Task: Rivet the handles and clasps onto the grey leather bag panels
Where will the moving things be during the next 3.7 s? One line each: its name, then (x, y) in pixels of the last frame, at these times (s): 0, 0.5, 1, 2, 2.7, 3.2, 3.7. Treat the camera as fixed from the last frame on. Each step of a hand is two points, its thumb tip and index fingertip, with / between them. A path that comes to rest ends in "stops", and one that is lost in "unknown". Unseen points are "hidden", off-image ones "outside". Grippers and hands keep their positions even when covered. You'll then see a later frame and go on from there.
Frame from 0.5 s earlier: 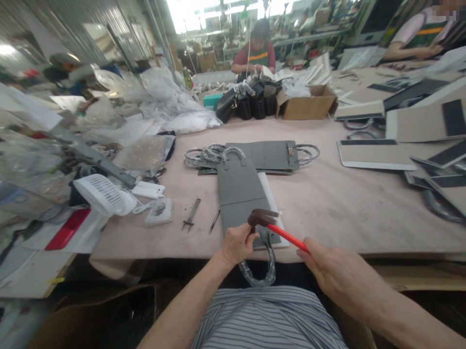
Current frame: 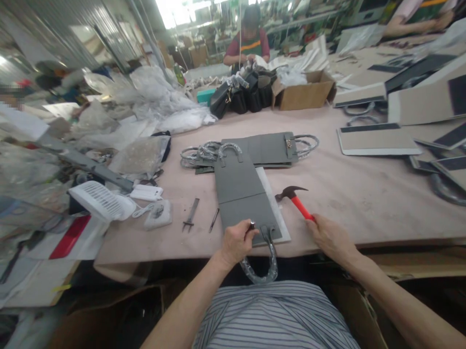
flat dark steel chisel: (251, 226) (220, 206) (194, 201) (207, 206) stops
thin round metal hole punch: (214, 220) (214, 220) (214, 220) (217, 213) (242, 219) (245, 222) (251, 229)
left hand: (254, 230)/(255, 229) (229, 206)/(230, 210) (199, 207)/(198, 210) (216, 217)/(214, 217) (250, 221)/(245, 218) (247, 226)/(250, 225) (251, 231)/(256, 231)
right hand: (306, 220)/(306, 222) (264, 234)/(260, 217) (264, 233)/(260, 216) (271, 236)/(274, 224) (282, 232)/(285, 220) (304, 229)/(308, 220) (299, 221)/(301, 225)

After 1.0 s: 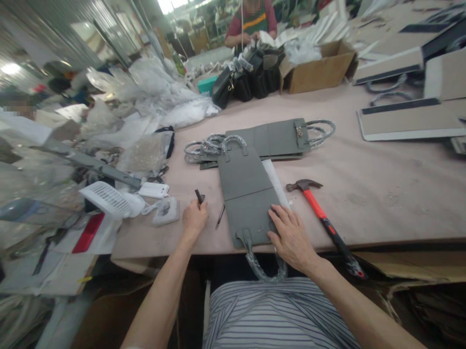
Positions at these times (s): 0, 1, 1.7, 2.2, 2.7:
flat dark steel chisel: (199, 198) (212, 202) stops
thin round metal hole punch: (220, 215) (222, 209) (248, 216) (251, 219) (259, 227)
left hand: (204, 203)/(204, 206) (222, 213)/(220, 213) (256, 219)/(251, 215) (254, 224)/(257, 223) (258, 228)/(264, 229)
right hand: (272, 230)/(268, 212) (280, 234)/(283, 221) (293, 229)/(296, 217) (317, 226)/(322, 216) (312, 218)/(314, 223)

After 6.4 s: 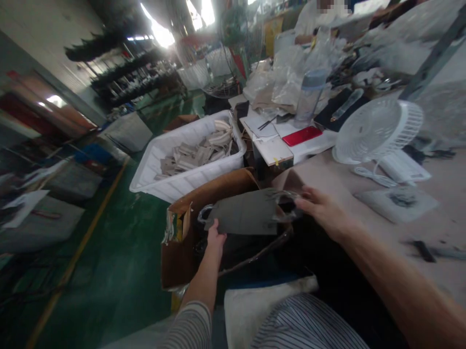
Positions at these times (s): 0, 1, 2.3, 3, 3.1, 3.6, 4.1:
two-pronged metal punch: (441, 252) (441, 252) (441, 252) (441, 252) (441, 252) (459, 262) (464, 262)

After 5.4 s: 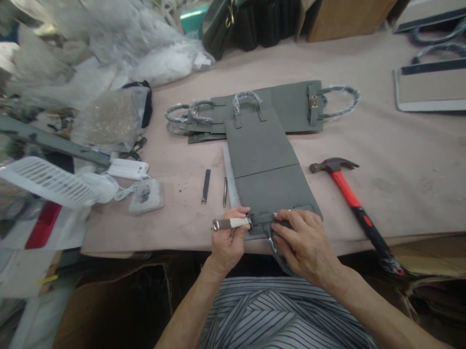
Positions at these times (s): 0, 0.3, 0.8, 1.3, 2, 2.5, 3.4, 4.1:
grey leather bag panel with handles: (267, 170) (266, 171) (267, 172) (270, 176) (275, 182) (273, 178) (264, 171) (265, 171)
two-pronged metal punch: (232, 224) (232, 228) (231, 227) (234, 229) (230, 221) (225, 221) (235, 203) (245, 215)
left hand: (246, 223)/(247, 219) (247, 225)/(248, 221) (247, 228)/(249, 224) (249, 234)/(251, 229) (247, 230)/(248, 226) (243, 230)/(243, 224) (246, 216)/(248, 211) (252, 223)/(255, 218)
right hand: (278, 233)/(272, 230) (281, 233)/(273, 228) (317, 242)/(318, 232) unknown

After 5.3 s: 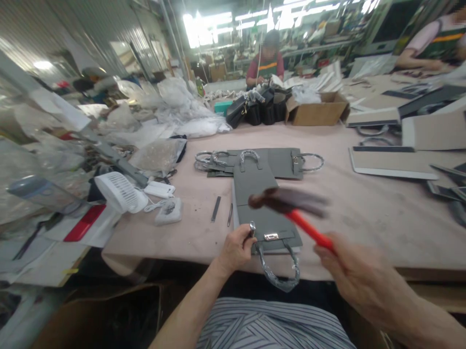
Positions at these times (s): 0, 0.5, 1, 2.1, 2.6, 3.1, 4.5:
red and black claw hammer: (330, 247) (323, 259) (333, 234) (334, 238) stops
two-pronged metal punch: (252, 230) (248, 235) (251, 231) (249, 214) (260, 209) (256, 209) (260, 211)
left hand: (252, 238)/(256, 235) (251, 238)/(255, 236) (252, 238)/(256, 233) (263, 219)/(261, 218) (274, 216)/(273, 217) (271, 216)/(270, 217) (271, 219)/(272, 217)
right hand: (315, 246)/(327, 257) (314, 262)/(328, 272) (323, 236)/(323, 233) (293, 236)/(295, 240) (282, 233)/(282, 240) (278, 232)/(276, 234) (281, 236)/(284, 244)

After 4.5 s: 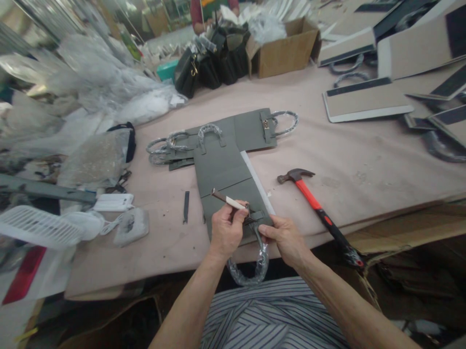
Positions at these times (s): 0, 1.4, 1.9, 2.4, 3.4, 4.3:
red and black claw hammer: (317, 207) (313, 209) (397, 200) (351, 203) (312, 206) (312, 206)
two-pronged metal punch: (231, 202) (254, 216) (259, 214) (260, 217) (227, 201) (169, 219)
left hand: (244, 209)/(246, 205) (258, 221)/(261, 220) (260, 222)/(262, 223) (259, 221)/(262, 223) (233, 200)/(238, 202) (229, 233)/(228, 234)
right hand: (258, 227)/(263, 234) (318, 223)/(317, 217) (360, 214)/(354, 226) unknown

